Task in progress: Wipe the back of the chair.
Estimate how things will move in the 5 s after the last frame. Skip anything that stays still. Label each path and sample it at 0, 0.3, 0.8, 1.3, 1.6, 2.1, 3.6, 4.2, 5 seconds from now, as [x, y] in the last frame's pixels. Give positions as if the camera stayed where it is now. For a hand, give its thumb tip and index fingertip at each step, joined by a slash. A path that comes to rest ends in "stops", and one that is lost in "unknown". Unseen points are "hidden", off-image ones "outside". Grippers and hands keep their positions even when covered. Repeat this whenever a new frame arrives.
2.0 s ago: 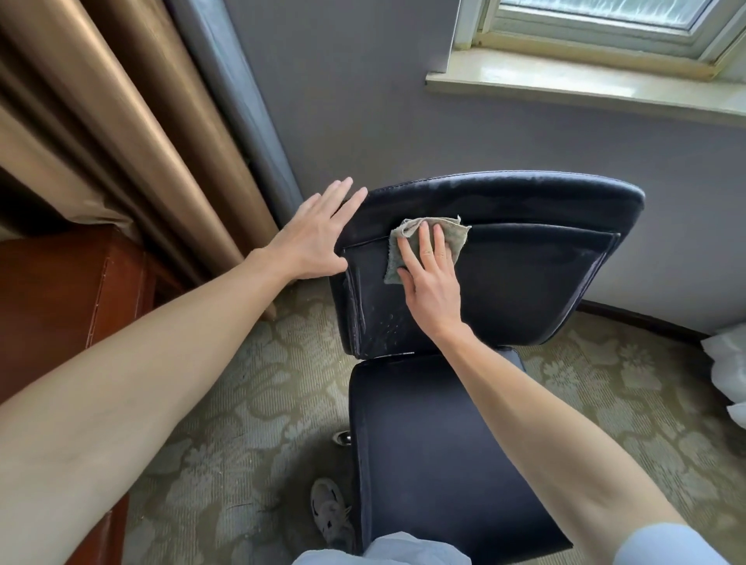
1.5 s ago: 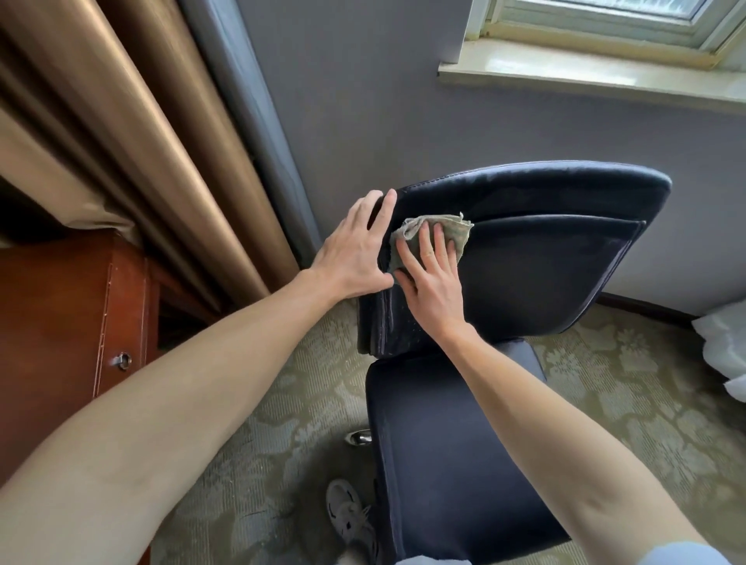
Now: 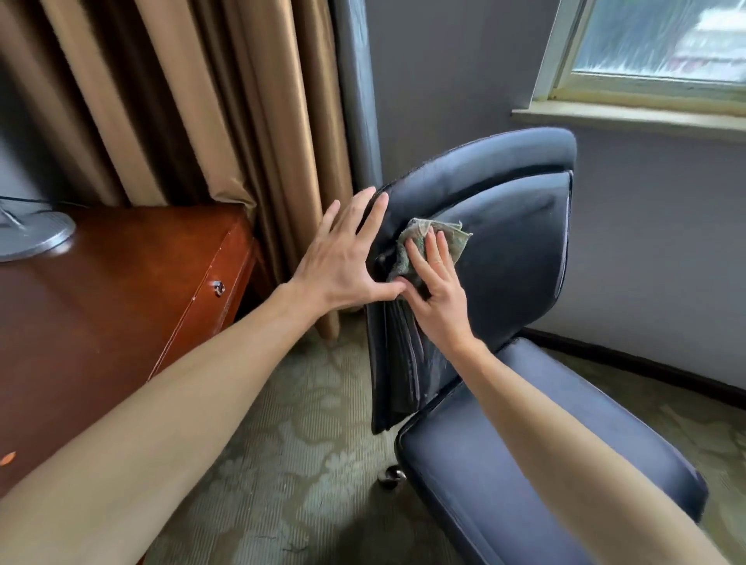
grey-green cleaning cloth: [431, 247] [429, 279] [430, 275] [441, 322] [437, 325] [441, 315] [442, 323] [453, 333] [447, 348]
black leather office chair: [480, 355] [472, 365] [464, 364] [469, 367] stops
left hand: [405, 285]/[381, 192] [404, 276]/[381, 200] [398, 267]/[379, 196] [406, 274]/[396, 216] [407, 288]/[401, 242] [407, 300]/[401, 252] [431, 280]/[398, 216] [425, 325]/[369, 276] [419, 324]/[372, 278]
right hand: [399, 274]/[414, 236] [404, 300]/[414, 261] [402, 290]/[419, 249] [417, 331]/[429, 299] [415, 338]/[428, 307] [420, 325]/[430, 298] [425, 333]/[427, 307] [440, 341]/[446, 319] [429, 356]/[432, 334]

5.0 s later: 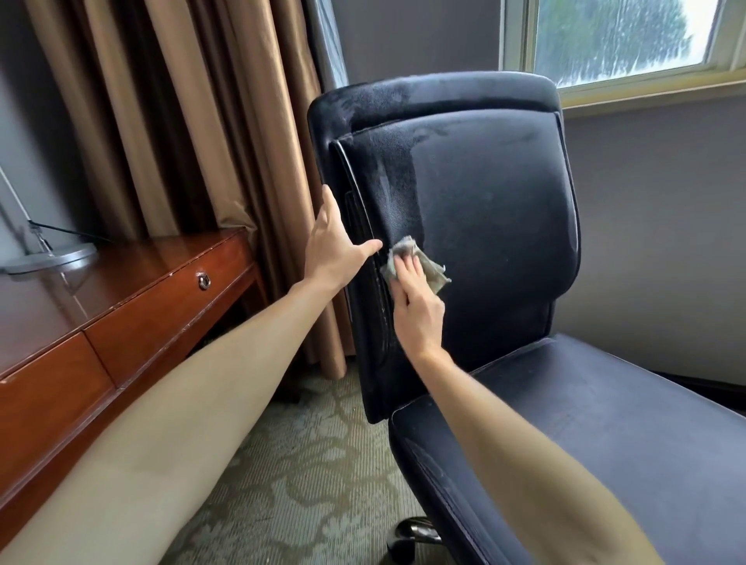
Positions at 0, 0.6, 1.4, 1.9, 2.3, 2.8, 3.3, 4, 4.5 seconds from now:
grey-green cleaning cloth: [415, 268] [408, 225] [373, 229] [340, 165] [347, 173] [342, 164] [345, 153] [353, 178] [344, 203]
left hand: [378, 239]/[321, 185] [369, 235]/[333, 189] [339, 205]/[336, 213] [286, 144]/[289, 151] [323, 168]/[339, 142] [338, 168]/[321, 141] [336, 159]/[314, 120] [346, 190]/[338, 163] [337, 216]/[332, 192]
right hand: [394, 278]/[396, 253] [406, 222]/[410, 204] [366, 253]/[364, 200] [345, 185]/[350, 134] [349, 201]/[363, 140] [370, 201]/[360, 153] [355, 208]/[375, 143] [371, 241]/[376, 179] [375, 206]/[383, 162]

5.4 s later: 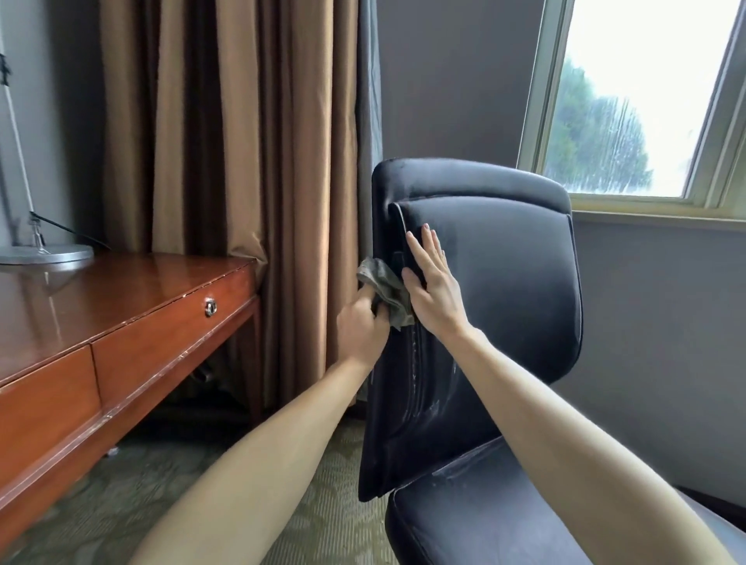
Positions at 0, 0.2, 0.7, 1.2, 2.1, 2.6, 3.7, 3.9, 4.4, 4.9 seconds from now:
grey-green cleaning cloth: [387, 291] [386, 300] [395, 275] [387, 293] [387, 308] [383, 359] [380, 401] [380, 412] [381, 383] [380, 408]
black leather office chair: [471, 405] [471, 405] [471, 405] [471, 405] [471, 405] [471, 405] [463, 434] [464, 436] [469, 435] [475, 437]
left hand: [381, 303]/[387, 292] [385, 305]/[385, 290] [398, 253]/[386, 244] [388, 274]/[371, 249] [388, 285]/[367, 257] [381, 334]/[371, 314] [376, 385]/[350, 349] [381, 396]/[349, 358] [382, 369]/[352, 329] [378, 390]/[354, 354]
right hand: [409, 270]/[411, 231] [416, 280]/[423, 243] [421, 305]/[428, 270] [399, 331]/[422, 277] [402, 357]/[423, 296] [403, 357]/[421, 298] [401, 383]/[420, 314] [402, 382]/[421, 313] [403, 381]/[421, 315] [413, 373]/[424, 317]

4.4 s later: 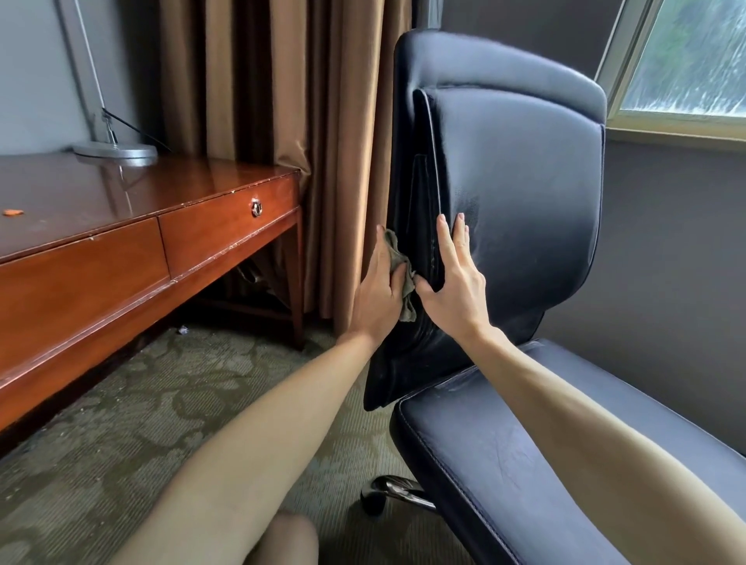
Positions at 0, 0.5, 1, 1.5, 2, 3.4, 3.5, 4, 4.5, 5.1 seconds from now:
grey-green cleaning cloth: [400, 276] [398, 301] [403, 268] [427, 254] [464, 261] [470, 288] [470, 273] [478, 272] [472, 286] [431, 375]
black leather office chair: [478, 335] [483, 337] [492, 331] [500, 332] [510, 332] stops
left hand: [402, 264]/[377, 224] [397, 284]/[379, 250] [404, 255]/[385, 227] [423, 240]/[412, 205] [472, 241]/[473, 207] [450, 265]/[462, 224] [448, 263]/[462, 223] [446, 263]/[464, 219] [447, 270]/[464, 228] [430, 333]/[441, 298]
right hand: [420, 276]/[445, 214] [431, 270]/[448, 217] [439, 279]/[448, 228] [456, 280]/[463, 244] [475, 277]/[462, 280] [460, 289]/[486, 268] [459, 282]/[484, 255] [471, 282]/[486, 253] [462, 302]/[472, 269] [441, 378]/[422, 358]

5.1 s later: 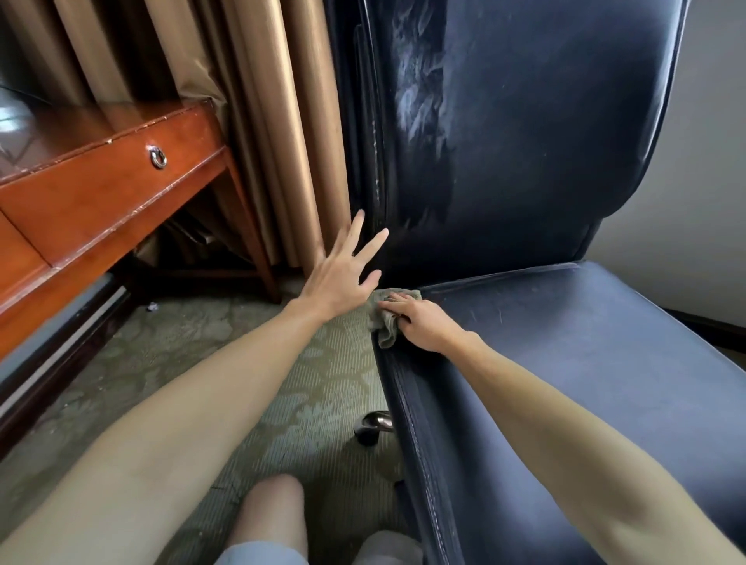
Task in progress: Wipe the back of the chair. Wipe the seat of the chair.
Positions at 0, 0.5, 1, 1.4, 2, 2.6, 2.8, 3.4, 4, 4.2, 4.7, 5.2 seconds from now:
grey-green cleaning cloth: [390, 315] [393, 341] [392, 329] [405, 364] [418, 403] [405, 377] [413, 412] [426, 452] [412, 421] [426, 476] [426, 485] [429, 514]
black leather office chair: [487, 252] [487, 252] [487, 252] [487, 252] [481, 273] [500, 267] [503, 271] [497, 276] [498, 278] [493, 279] stops
left hand: [377, 270]/[383, 227] [374, 324]/[378, 294] [360, 314]/[364, 290] [381, 324]/[392, 310] [402, 338]/[395, 329] [406, 317]/[393, 320] [405, 329]/[398, 325] [405, 362]/[410, 352] [414, 361]/[413, 356] [417, 374]/[414, 357] [430, 395]/[425, 360] [431, 396]/[425, 362]
right hand: [401, 316]/[378, 297] [398, 348]/[383, 334] [379, 340]/[381, 317] [394, 386]/[395, 357] [413, 423]/[402, 394] [399, 388]/[384, 365] [412, 428]/[390, 403] [424, 466]/[400, 443] [406, 427]/[387, 410] [424, 490]/[400, 469] [422, 501]/[399, 484] [425, 539]/[404, 516]

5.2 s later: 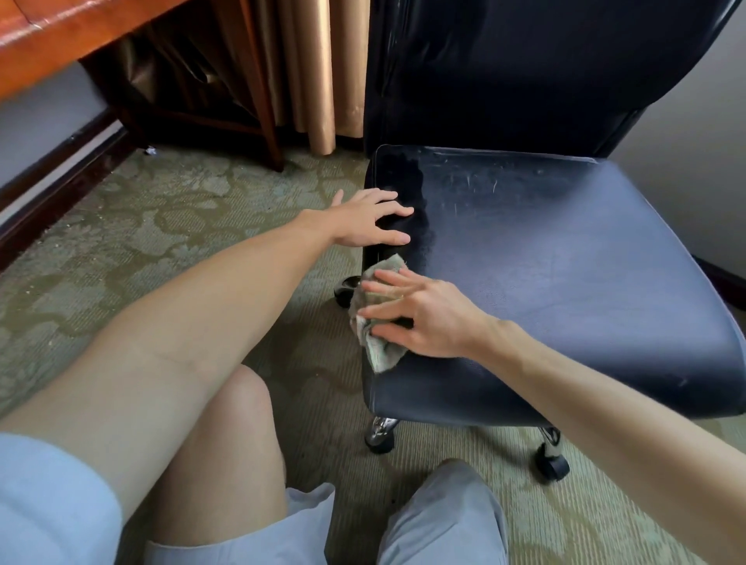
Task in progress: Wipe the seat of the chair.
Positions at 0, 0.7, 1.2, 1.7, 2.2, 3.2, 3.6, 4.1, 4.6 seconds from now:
grey-green cleaning cloth: [379, 312] [380, 367] [381, 331] [381, 375] [396, 334] [417, 239] [413, 229] [451, 179] [444, 170]
black leather office chair: [497, 142] [494, 146] [491, 147] [490, 148] [487, 144] [492, 133] [503, 129] [532, 127] [540, 131]
left hand: [406, 236]/[408, 211] [407, 242]/[410, 215] [407, 243]/[410, 216] [408, 244]/[410, 218] [411, 234]/[411, 223] [387, 200]/[394, 193] [390, 192]/[398, 184] [411, 186]/[408, 164] [414, 191]/[414, 166]
right hand: [371, 325]/[358, 314] [375, 383]/[372, 386] [374, 350]/[367, 349] [371, 389]/[371, 390] [393, 345]/[381, 343] [409, 240]/[404, 228] [405, 229]/[401, 228] [447, 174]/[444, 177] [436, 170]/[434, 163]

